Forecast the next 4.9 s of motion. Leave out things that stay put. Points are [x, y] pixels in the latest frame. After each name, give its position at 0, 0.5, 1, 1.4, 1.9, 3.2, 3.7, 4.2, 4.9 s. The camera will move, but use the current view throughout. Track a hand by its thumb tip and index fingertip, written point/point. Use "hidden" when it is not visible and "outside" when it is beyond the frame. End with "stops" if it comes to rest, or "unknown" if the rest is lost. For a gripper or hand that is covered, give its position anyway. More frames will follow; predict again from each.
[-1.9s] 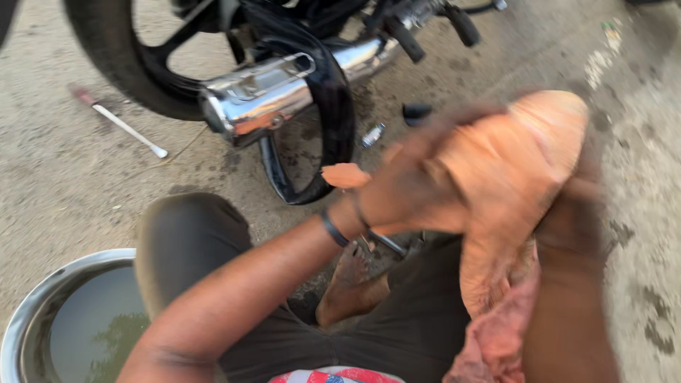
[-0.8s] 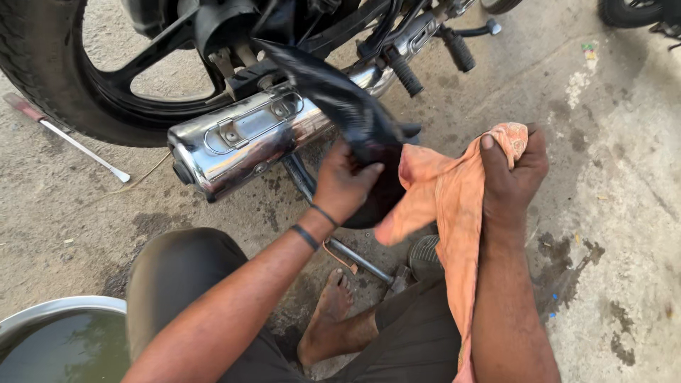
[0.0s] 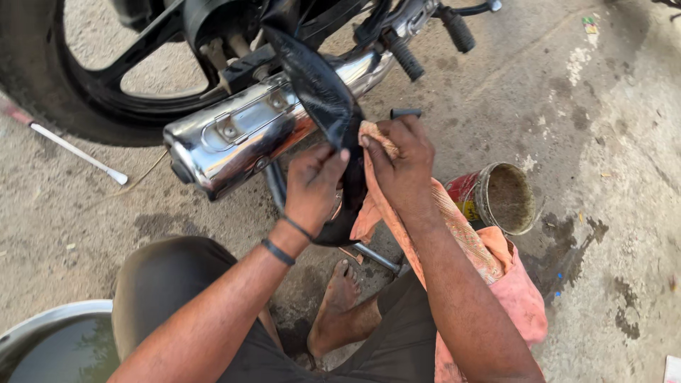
orange-pink cloth rag: [468, 245] [432, 226] [463, 248] [466, 252] [487, 263] [476, 257] [473, 262] [475, 258] [458, 302]
black rubber inner tube: [349, 149] [362, 156] [357, 115] [364, 121] [381, 140] [376, 104] [385, 116] [389, 113] [371, 128]
left hand: [344, 148]/[339, 160] [339, 147]/[366, 138] [313, 134]/[372, 126] [320, 139]/[371, 120] [322, 148]/[378, 121] [313, 140]/[366, 117] [317, 149]/[367, 117] [326, 152]/[369, 118] [264, 127]/[349, 120]
right hand: [366, 138]/[376, 128] [416, 182]/[433, 139] [361, 191]/[376, 158] [377, 174]/[392, 147] [388, 164]/[407, 140] [370, 160]/[379, 137] [374, 163]/[382, 148] [375, 160]/[394, 145] [331, 342]/[320, 328]

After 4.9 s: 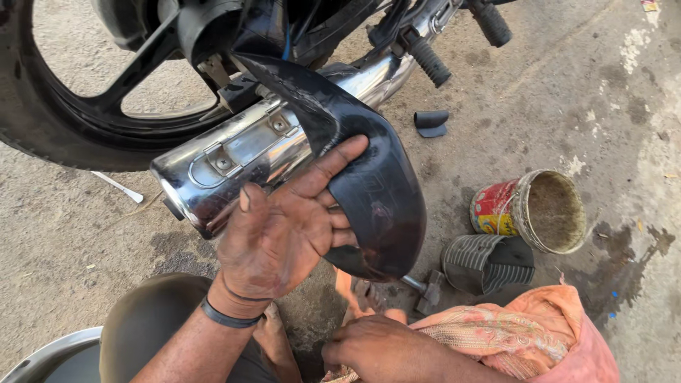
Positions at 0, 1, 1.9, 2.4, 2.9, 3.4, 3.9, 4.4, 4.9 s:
orange-pink cloth rag: [490, 335] [460, 310] [410, 381] stops
black rubber inner tube: [378, 176] [400, 188] [419, 196] [350, 188] [311, 225] [306, 217] stops
wooden block: hidden hidden [490, 203] [490, 203] [490, 203] [475, 194] [499, 206] [425, 197] [300, 183]
red and yellow paint bucket: [530, 211] [530, 211] [530, 211] [518, 201] [467, 210] stops
left hand: [249, 184]/[355, 150] [286, 172]/[349, 157] [297, 171]/[312, 160] [258, 169]/[265, 158] [222, 206]/[231, 195] [245, 266]/[232, 234] [486, 227]/[485, 173] [324, 293]/[314, 263] [309, 236]/[304, 171]
right hand: outside/[336, 366] [499, 306]/[511, 286] [427, 281]/[430, 275] [461, 212]/[466, 209] [443, 209]/[448, 199] [463, 196]/[478, 185] [559, 195]/[536, 181] [444, 206]/[447, 211] [442, 226]/[453, 226]

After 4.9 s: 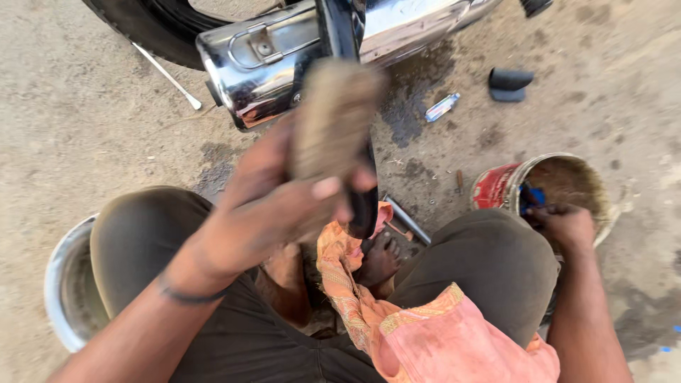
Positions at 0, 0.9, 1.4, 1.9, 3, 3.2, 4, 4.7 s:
black rubber inner tube: [356, 170] [356, 170] [356, 170] [356, 170] [356, 170] [356, 170] [353, 161] [419, 157]
wooden block: [332, 128] [465, 145] [663, 241] [536, 206] [537, 144] [455, 157] [392, 142] [485, 155]
maroon sandpaper piece: hidden [457, 188] [445, 139] [495, 199] [525, 146] [437, 147] [387, 173] [469, 177]
left hand: [326, 192]/[342, 113] [438, 206]/[470, 191] [442, 150]/[465, 138] [469, 243]/[512, 148] [481, 229]/[480, 183] [427, 236]/[444, 202] [327, 190]/[348, 152] [403, 232]/[417, 201]
right hand: [531, 210]/[546, 213] [495, 201]/[495, 149] outside/[600, 178] [571, 203]/[586, 118] [522, 166]/[582, 95] [441, 167]/[487, 98] [341, 137]/[365, 127] [457, 121]/[455, 135]

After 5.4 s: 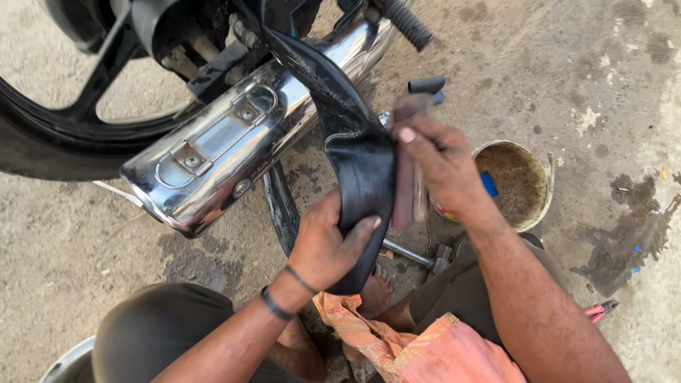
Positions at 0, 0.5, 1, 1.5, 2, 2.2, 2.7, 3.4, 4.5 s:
black rubber inner tube: [364, 176] [427, 200] [406, 173] [404, 205] [374, 190] [397, 212] [376, 177] [365, 185] [380, 198]
wooden block: [417, 160] [491, 148] [412, 242] [457, 154] [402, 238] [464, 155] [401, 224] [389, 234] [413, 199]
maroon sandpaper piece: [403, 170] [463, 160] [396, 245] [430, 175] [388, 255] [437, 176] [387, 245] [375, 246] [394, 211]
left hand: [379, 220]/[369, 197] [392, 218]/[381, 208] [380, 215]/[369, 210] [382, 220]/[372, 211] [379, 226]/[373, 213] [380, 221]/[365, 218] [376, 207]/[364, 202] [368, 221]/[369, 206] [367, 225]/[355, 220]
right hand: [405, 143]/[400, 147] [461, 144]/[463, 127] [418, 197]/[419, 173] [432, 172]/[437, 156] [404, 196]/[409, 180] [430, 171]/[436, 155] [412, 204]/[417, 195] [399, 200]/[402, 179] [400, 211]/[406, 199]

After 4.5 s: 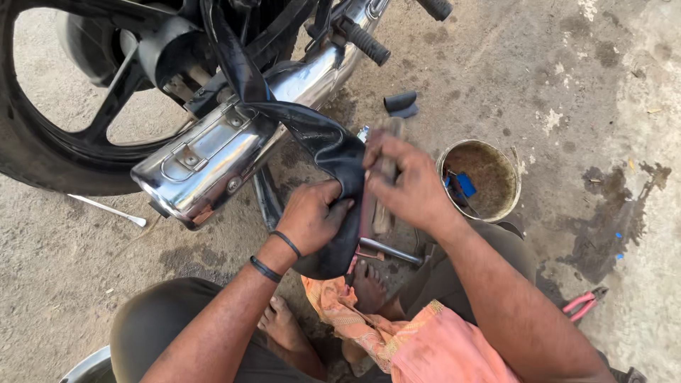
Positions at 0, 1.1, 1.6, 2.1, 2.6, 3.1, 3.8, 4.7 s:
black rubber inner tube: [344, 165] [345, 162] [348, 166] [338, 145] [350, 167] [336, 147] [337, 153] [357, 168]
wooden block: [384, 179] [383, 185] [390, 142] [376, 205] [399, 139] [373, 215] [367, 216] [397, 174]
maroon sandpaper piece: [369, 191] [368, 201] [374, 157] [364, 215] [383, 159] [365, 230] [358, 228] [383, 189]
left hand: [349, 208]/[337, 205] [344, 204]/[339, 166] [341, 204]/[337, 179] [346, 206]/[346, 177] [348, 208]/[341, 194] [350, 203]/[346, 198] [348, 205]/[339, 202] [351, 201]/[347, 196]
right hand: [375, 191]/[378, 179] [372, 169]/[371, 159] [380, 146]/[379, 138] [373, 166]/[377, 158] [383, 144]/[385, 132] [373, 165]/[374, 162] [369, 177]/[368, 168] [380, 168]/[385, 157]

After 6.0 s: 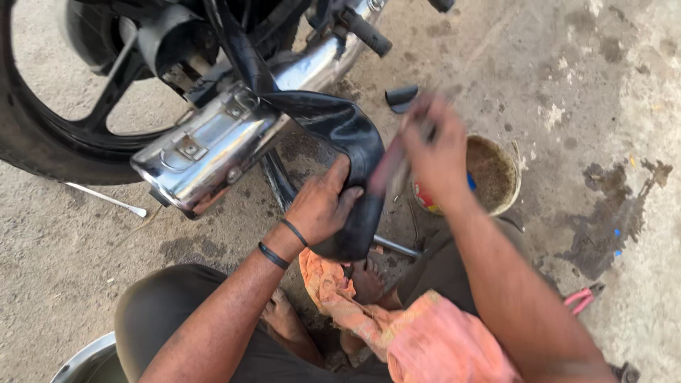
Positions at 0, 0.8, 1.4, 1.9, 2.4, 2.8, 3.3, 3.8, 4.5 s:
black rubber inner tube: [362, 154] [344, 133] [352, 152] [358, 150] [355, 152] [339, 132] [358, 161] [339, 132] [352, 147]
wooden block: [412, 144] [371, 201] [387, 179] [397, 143] [389, 180] [374, 194] [415, 133] [371, 191] [388, 159]
maroon sandpaper piece: [393, 157] [357, 209] [373, 190] [381, 157] [375, 191] [362, 207] [396, 144] [361, 202] [374, 171]
left hand: [356, 194]/[348, 172] [346, 193]/[346, 166] [346, 195]/[347, 165] [348, 199]/[351, 166] [346, 197]/[351, 161] [346, 195]/[349, 159] [343, 201]/[348, 163] [339, 196]/[348, 158] [345, 194]/[351, 163]
right hand: [397, 140]/[396, 130] [374, 163]/[379, 144] [389, 143]/[389, 140] [392, 137]/[393, 126] [389, 129]/[389, 126] [380, 149]/[383, 144] [398, 131]/[397, 130] [375, 146]/[372, 138] [388, 132]/[388, 126]

